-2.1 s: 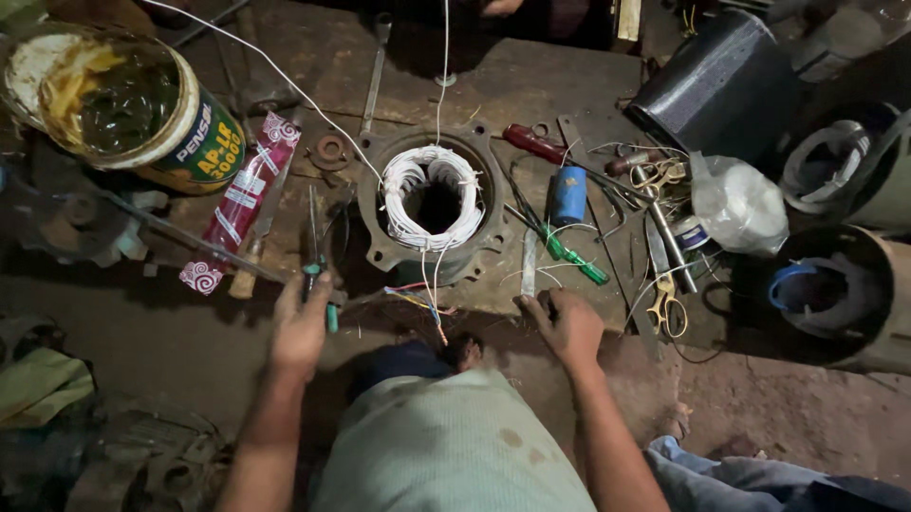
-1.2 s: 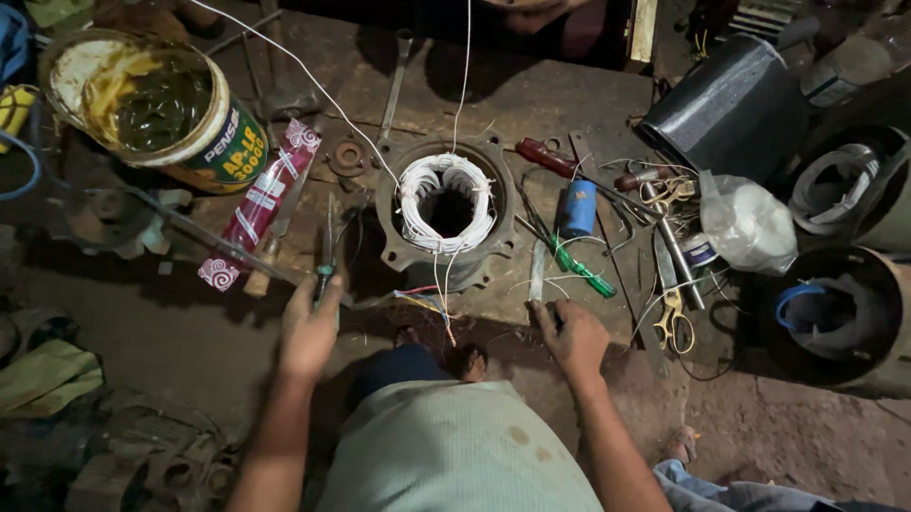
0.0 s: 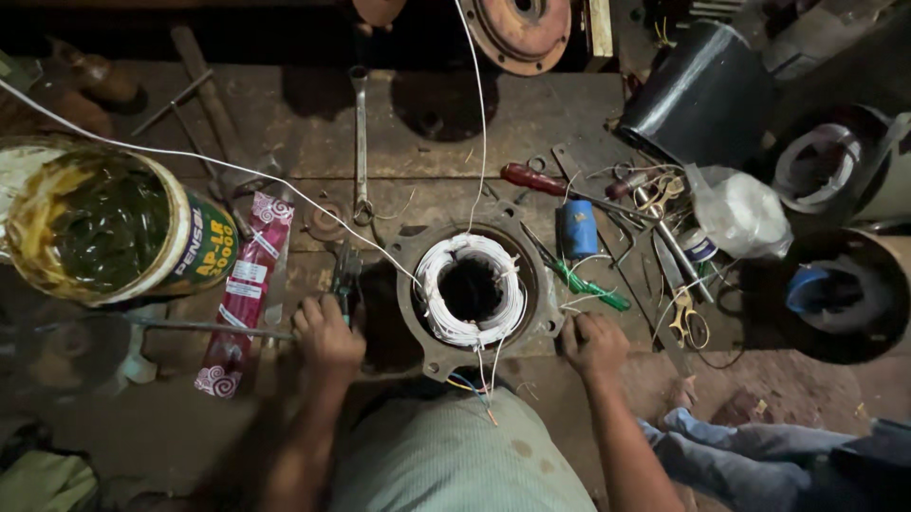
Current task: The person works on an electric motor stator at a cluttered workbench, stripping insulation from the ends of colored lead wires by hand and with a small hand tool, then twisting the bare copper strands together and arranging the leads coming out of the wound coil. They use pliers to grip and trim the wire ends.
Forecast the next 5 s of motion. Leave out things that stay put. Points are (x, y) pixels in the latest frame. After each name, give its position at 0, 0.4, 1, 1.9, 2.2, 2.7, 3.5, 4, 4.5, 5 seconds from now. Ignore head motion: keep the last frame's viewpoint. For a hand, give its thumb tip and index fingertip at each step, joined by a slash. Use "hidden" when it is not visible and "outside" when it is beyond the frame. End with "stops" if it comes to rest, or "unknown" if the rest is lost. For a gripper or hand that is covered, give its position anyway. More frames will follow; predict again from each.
left hand: (358, 307)/(335, 293) (364, 295)/(336, 290) (359, 300)/(333, 293) (354, 297)/(328, 285) (356, 295)/(324, 277) (353, 293)/(318, 274) (348, 297)/(319, 276) (351, 292)/(323, 279) (351, 294)/(316, 275) (350, 292)/(324, 277)
right hand: (561, 304)/(569, 304) (557, 307)/(566, 311) (548, 318)/(562, 322) stops

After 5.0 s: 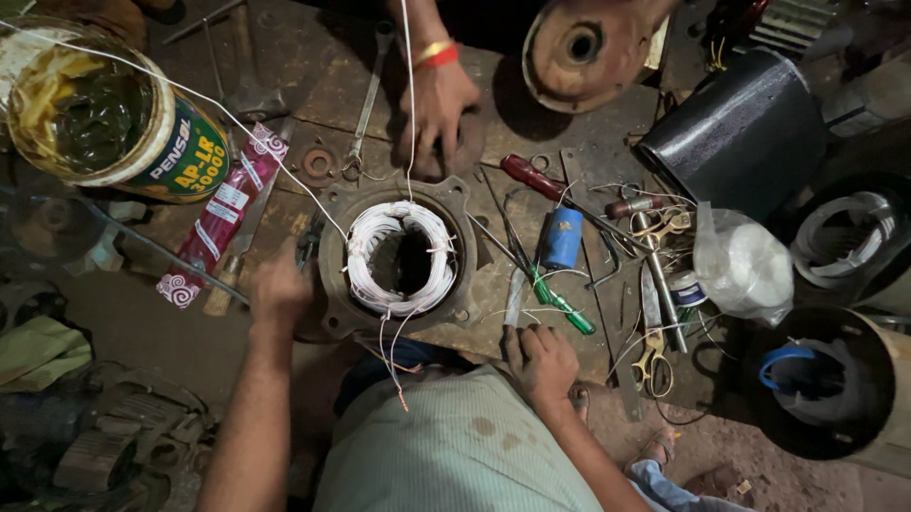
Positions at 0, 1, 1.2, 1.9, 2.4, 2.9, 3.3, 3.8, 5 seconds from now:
left hand: (322, 243)/(301, 222) (319, 252)/(306, 226) (322, 253)/(308, 225) (333, 257)/(314, 229) (333, 261)/(316, 230) (326, 267)/(298, 262) (322, 258)/(303, 221) (317, 254)/(303, 213) (320, 244)/(297, 220)
right hand: (504, 321)/(517, 330) (514, 313)/(531, 330) (517, 315)/(530, 319) (524, 322)/(537, 325) (528, 325)/(542, 322) (521, 317)/(528, 327) (522, 316)/(527, 324) (516, 316)/(523, 328) (508, 313)/(519, 323)

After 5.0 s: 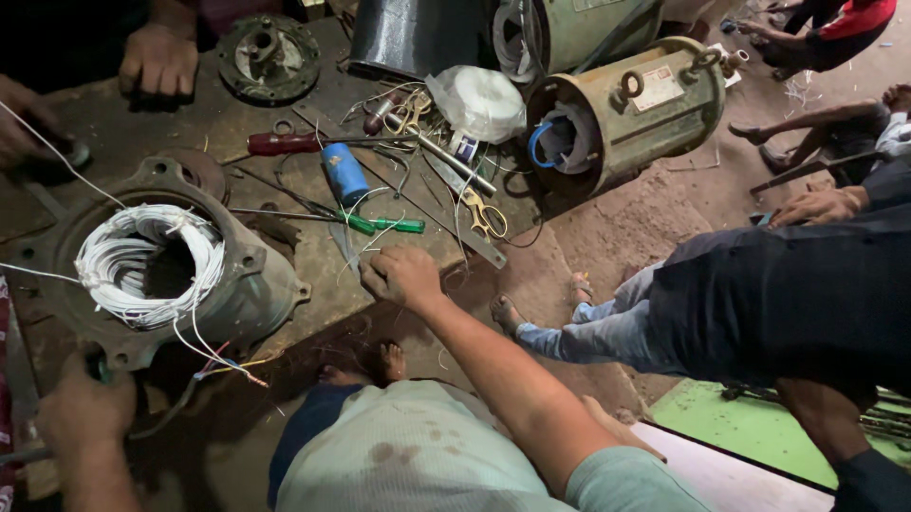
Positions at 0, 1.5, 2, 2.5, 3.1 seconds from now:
left hand: (132, 339)/(89, 338) (134, 336)/(75, 296) (76, 399)/(27, 381) (179, 425)/(155, 404) (151, 461)/(128, 431)
right hand: (356, 265)/(372, 267) (360, 266)/(373, 261) (427, 209)/(433, 190) (858, 166)/(861, 121) (652, 213)/(667, 165)

